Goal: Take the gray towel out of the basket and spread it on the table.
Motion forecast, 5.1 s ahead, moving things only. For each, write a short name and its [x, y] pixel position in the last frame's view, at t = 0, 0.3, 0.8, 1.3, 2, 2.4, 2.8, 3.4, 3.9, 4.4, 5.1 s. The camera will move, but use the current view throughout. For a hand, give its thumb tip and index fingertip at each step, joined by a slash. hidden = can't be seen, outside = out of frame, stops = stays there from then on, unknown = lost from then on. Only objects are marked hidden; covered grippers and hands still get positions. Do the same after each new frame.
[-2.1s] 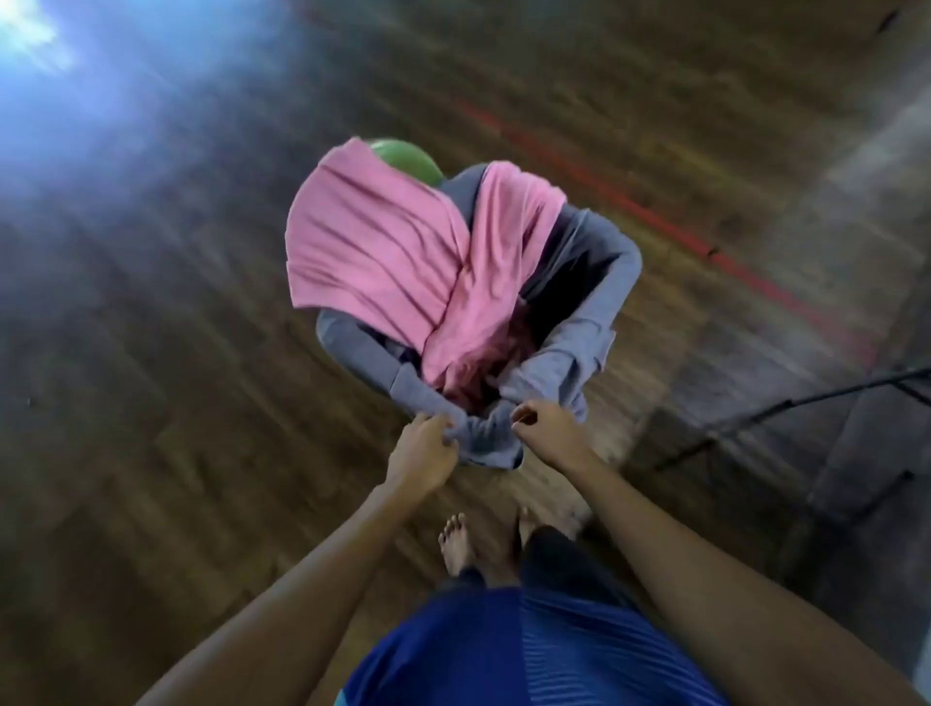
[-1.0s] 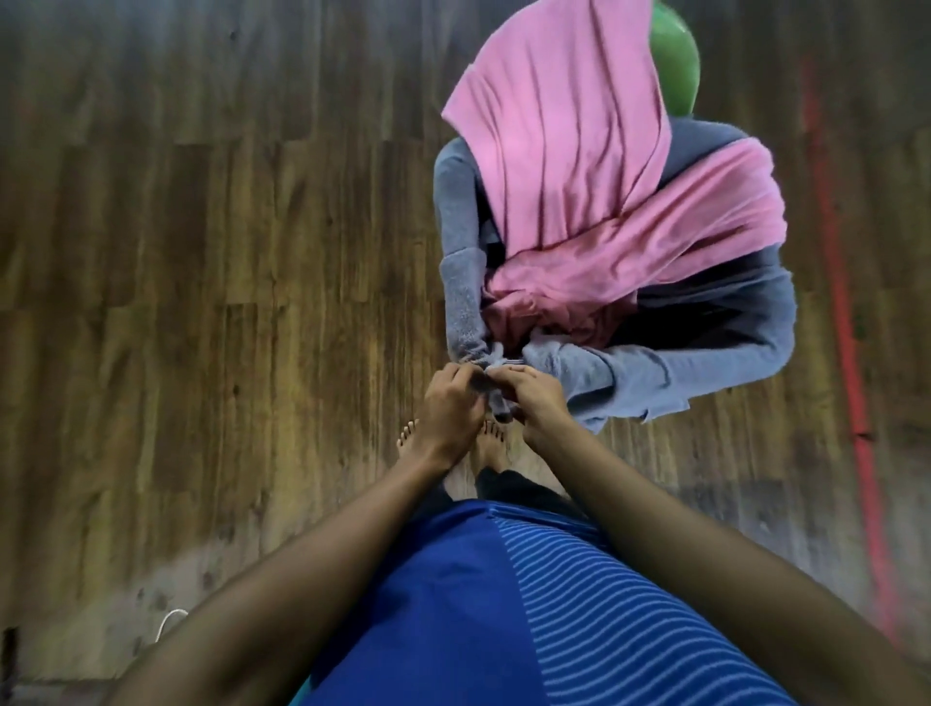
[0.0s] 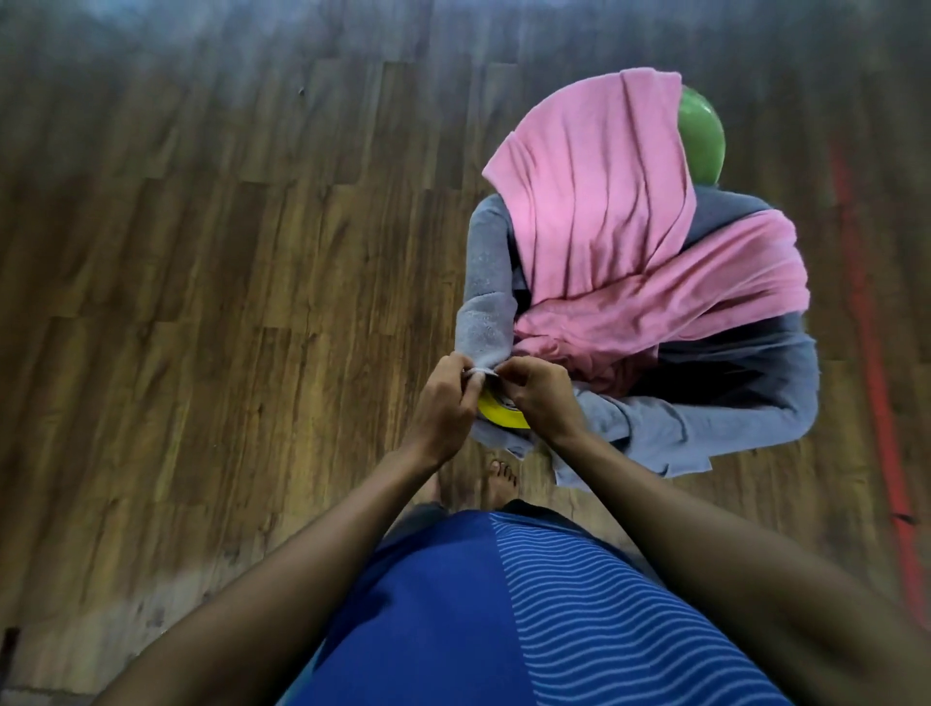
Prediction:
gray towel: [486, 323] [487, 322] [493, 285] [486, 316] [505, 314] [514, 278] [517, 289] [527, 274] [515, 265] [517, 244] [481, 235]
left hand: [475, 373]/[476, 378] [471, 363]/[478, 369] [477, 323]/[487, 330] [446, 316]/[451, 321] [482, 242]/[484, 261] [488, 248]/[484, 268] [494, 213]/[494, 234] [507, 209]/[508, 232] [533, 197]/[524, 217] [511, 151]/[518, 162] [418, 76]/[430, 103]
right hand: [496, 382]/[491, 376] [511, 351]/[505, 349] [485, 321]/[491, 325] [521, 338]/[522, 344] [499, 299]/[524, 315] [538, 239]/[536, 257] [512, 230]/[531, 251] [527, 198]/[535, 224] [543, 160]/[549, 194] [553, 152]/[547, 147] [546, 170]/[548, 201]

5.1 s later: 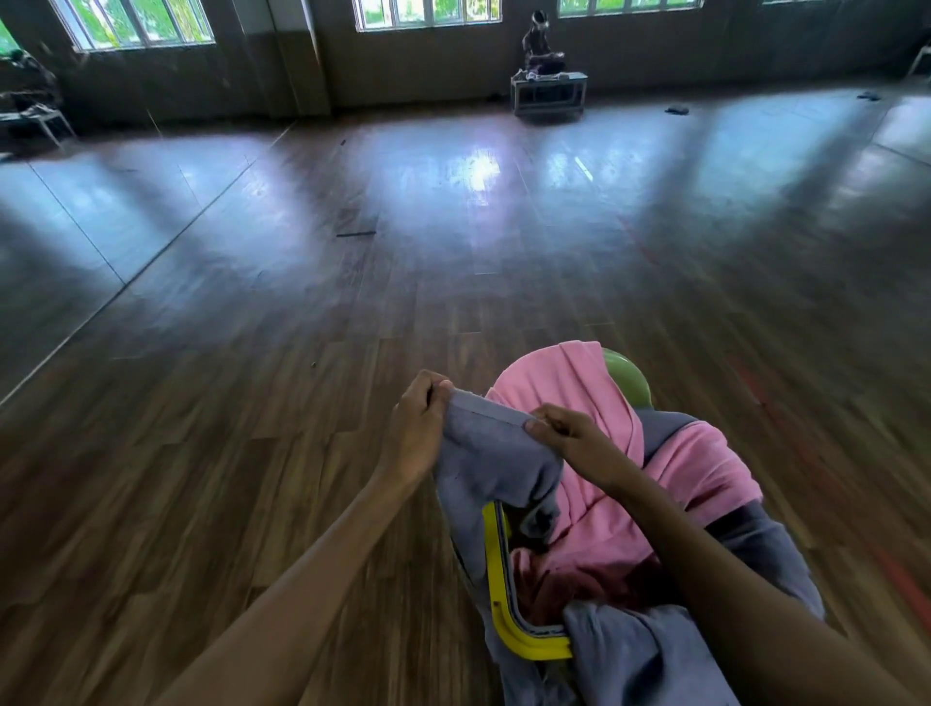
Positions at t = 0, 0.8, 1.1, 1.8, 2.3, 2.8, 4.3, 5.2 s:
gray towel: [487, 469] [461, 460] [476, 476] [445, 486] [459, 482] [467, 467] [467, 554] outside
left hand: [443, 382]/[451, 395] [422, 366]/[425, 387] [485, 399]/[484, 391] [434, 379]/[425, 405] [471, 384]/[475, 414] [445, 381]/[459, 379] [448, 441]/[442, 472] outside
right hand: [527, 423]/[532, 441] [515, 419]/[530, 442] [501, 398]/[500, 408] [526, 426]/[526, 436] [482, 386]/[499, 396] [513, 388]/[526, 410] [530, 467]/[549, 499] unknown

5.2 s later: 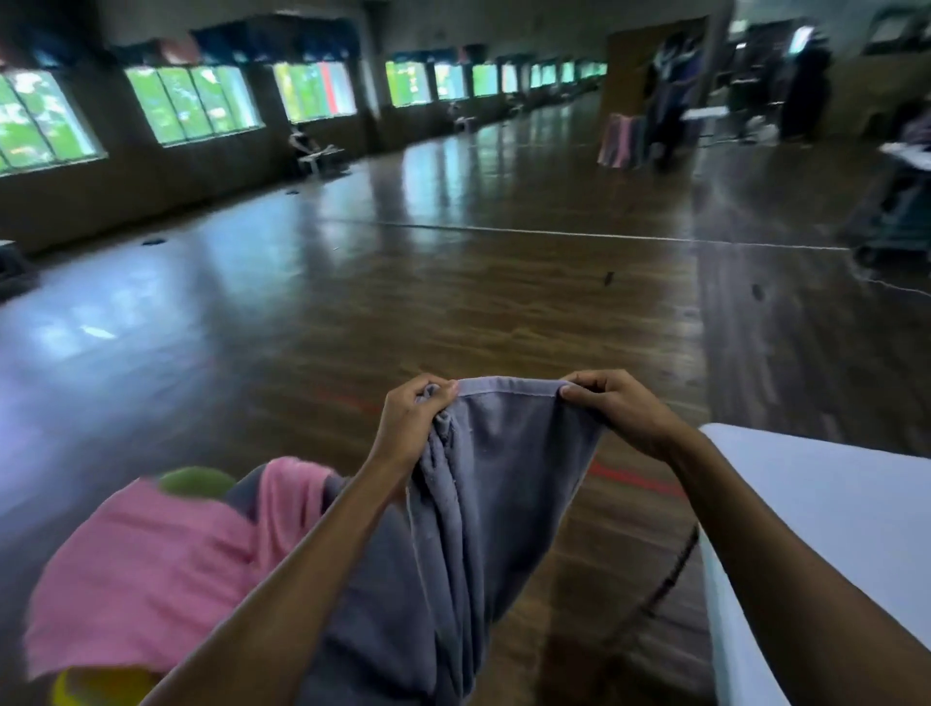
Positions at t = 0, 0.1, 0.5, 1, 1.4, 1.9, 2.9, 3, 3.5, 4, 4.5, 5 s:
gray towel: [487, 502] [524, 466] [626, 377] [728, 334] [782, 347] [906, 461] [898, 533] [898, 533] [891, 535] outside outside outside
left hand: [455, 388]/[456, 405] [516, 350]/[517, 366] [655, 253]/[652, 263] [763, 199]/[759, 206] [734, 220]/[727, 240] [718, 388]/[720, 408] [771, 508]/[749, 518] [778, 505]/[758, 505] [806, 538]/[762, 490] outside/[808, 698] outside unknown
right hand: [562, 391]/[547, 399] [612, 362]/[597, 362] [749, 296]/[749, 299] [867, 220]/[859, 225] outside outside outside outside outside outside outside unknown

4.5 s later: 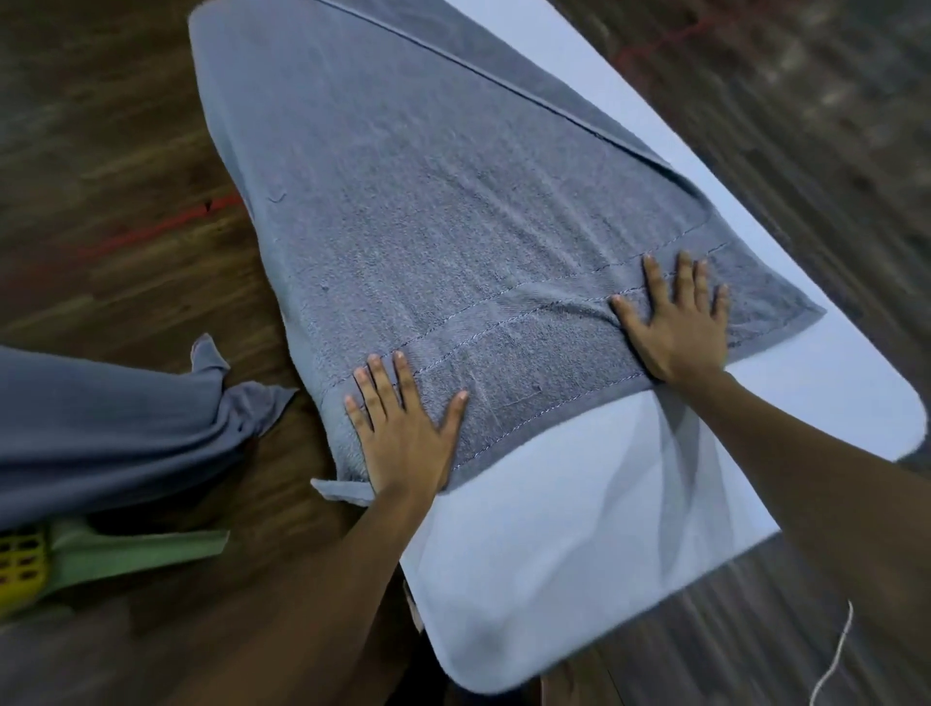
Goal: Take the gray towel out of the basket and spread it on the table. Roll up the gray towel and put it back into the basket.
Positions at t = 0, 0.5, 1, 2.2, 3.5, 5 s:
gray towel: [458, 218] [530, 324] [564, 318] outside outside outside
left hand: [459, 393]/[393, 358] [554, 548]/[469, 500] [625, 546]/[591, 506] outside [820, 282]/[790, 293] [692, 134]/[667, 138]
right hand: [617, 298]/[652, 259] [722, 420]/[751, 365] [831, 476]/[817, 448] outside [692, 178]/[673, 208] [587, 64]/[577, 82]

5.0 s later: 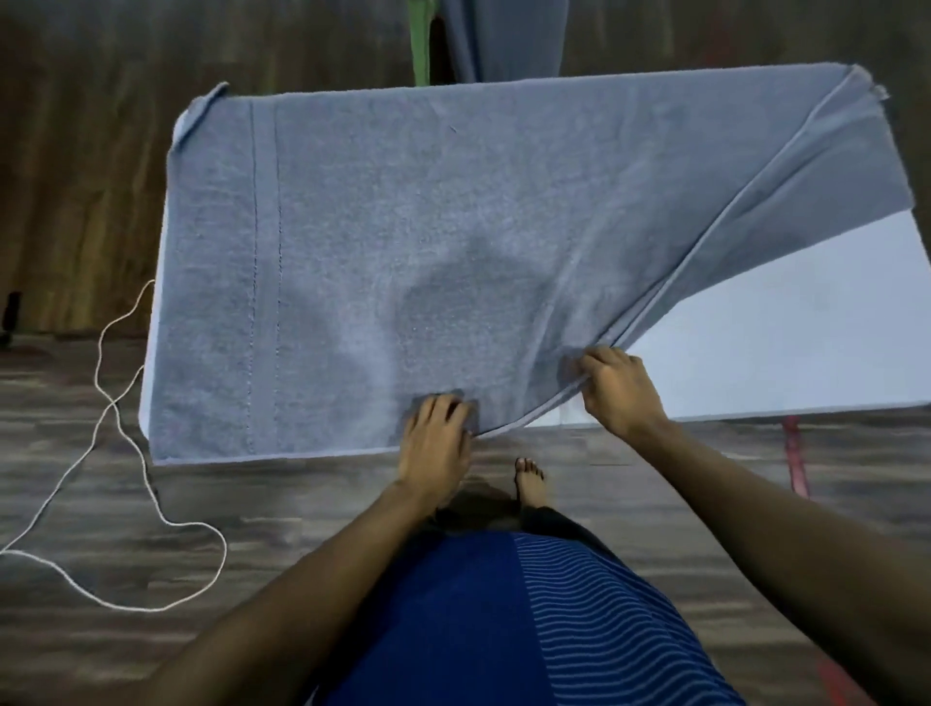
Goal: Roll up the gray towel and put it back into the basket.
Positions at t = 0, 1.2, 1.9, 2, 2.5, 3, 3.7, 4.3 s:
gray towel: [495, 247] [633, 252] [848, 247] [869, 251] [863, 255] outside outside [467, 229]
left hand: [462, 437]/[468, 411] [664, 411]/[666, 409] [779, 411]/[771, 389] [797, 408]/[797, 401] [795, 418]/[795, 405] [900, 411]/[905, 406] outside/[927, 433] [709, 443]/[699, 433]
right hand: [596, 389]/[582, 373] [702, 406]/[703, 403] [813, 395]/[801, 388] [819, 401]/[807, 395] outside/[924, 367] outside outside [780, 394]/[762, 400]

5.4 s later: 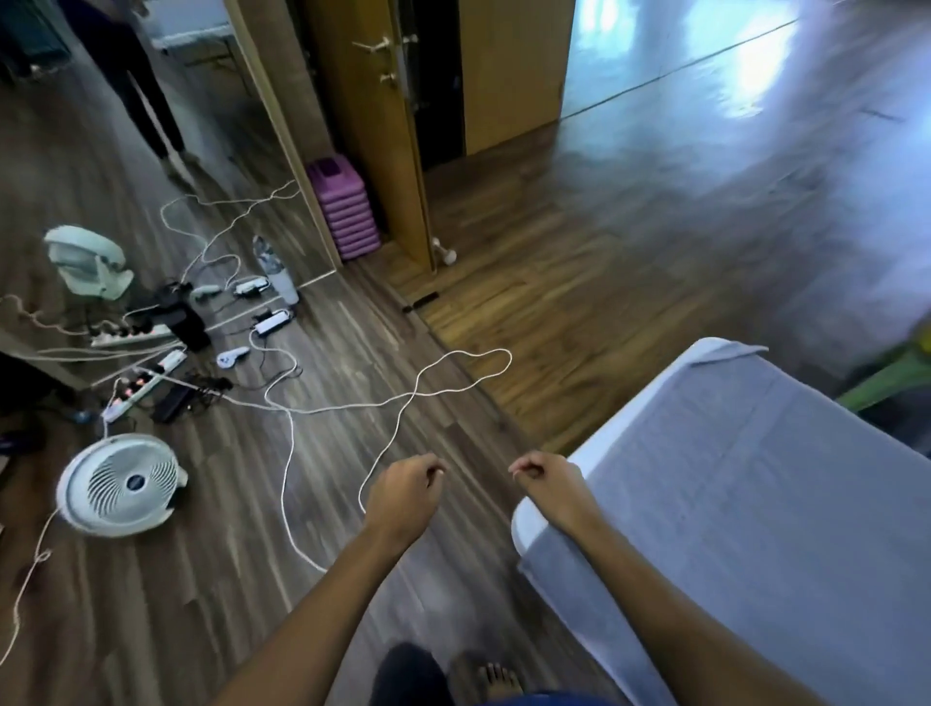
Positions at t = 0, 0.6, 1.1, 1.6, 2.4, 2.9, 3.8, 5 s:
gray towel: [786, 539] [786, 539] [786, 539] outside outside [925, 573] outside [928, 566]
left hand: [436, 470]/[446, 470] [508, 326]/[515, 332] [685, 366]/[685, 377] [730, 397]/[779, 403] [713, 376]/[755, 385] [702, 332]/[717, 342] [733, 329]/[734, 338] [727, 335]/[733, 339]
right hand: [518, 474]/[508, 474] [554, 393]/[549, 387] [645, 482]/[653, 495] [658, 473]/[674, 537] [635, 469]/[649, 530] [533, 485]/[565, 513] [533, 511]/[551, 521] [523, 515]/[530, 523]

